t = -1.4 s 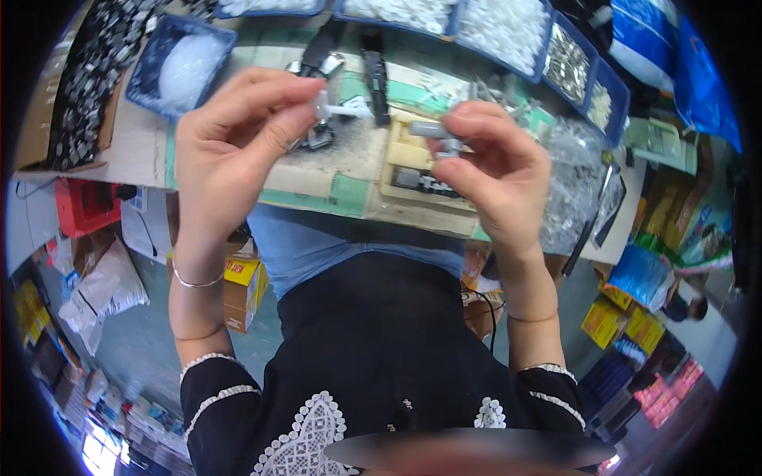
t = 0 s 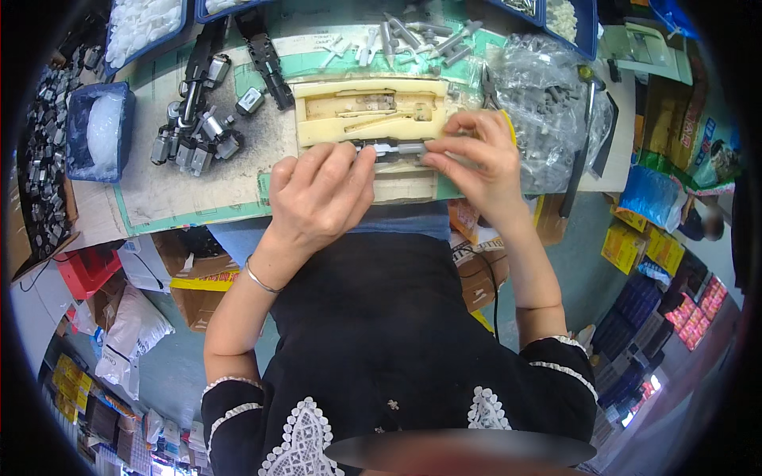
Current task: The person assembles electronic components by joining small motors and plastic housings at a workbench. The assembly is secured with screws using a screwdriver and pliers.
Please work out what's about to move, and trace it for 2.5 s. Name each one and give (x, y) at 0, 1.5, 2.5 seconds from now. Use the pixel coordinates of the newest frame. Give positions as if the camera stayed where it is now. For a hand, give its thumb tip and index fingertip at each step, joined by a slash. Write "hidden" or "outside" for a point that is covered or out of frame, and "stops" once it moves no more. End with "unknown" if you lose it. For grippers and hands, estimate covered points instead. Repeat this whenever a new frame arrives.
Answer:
long black plastic housing cover: (269, 65) (386, 154) (393, 146)
small hammer with yellow-green tip: (582, 129) (582, 129) (480, 151)
right hand: (429, 162)/(434, 143) (559, 110)/(570, 94) (469, 156)/(467, 122)

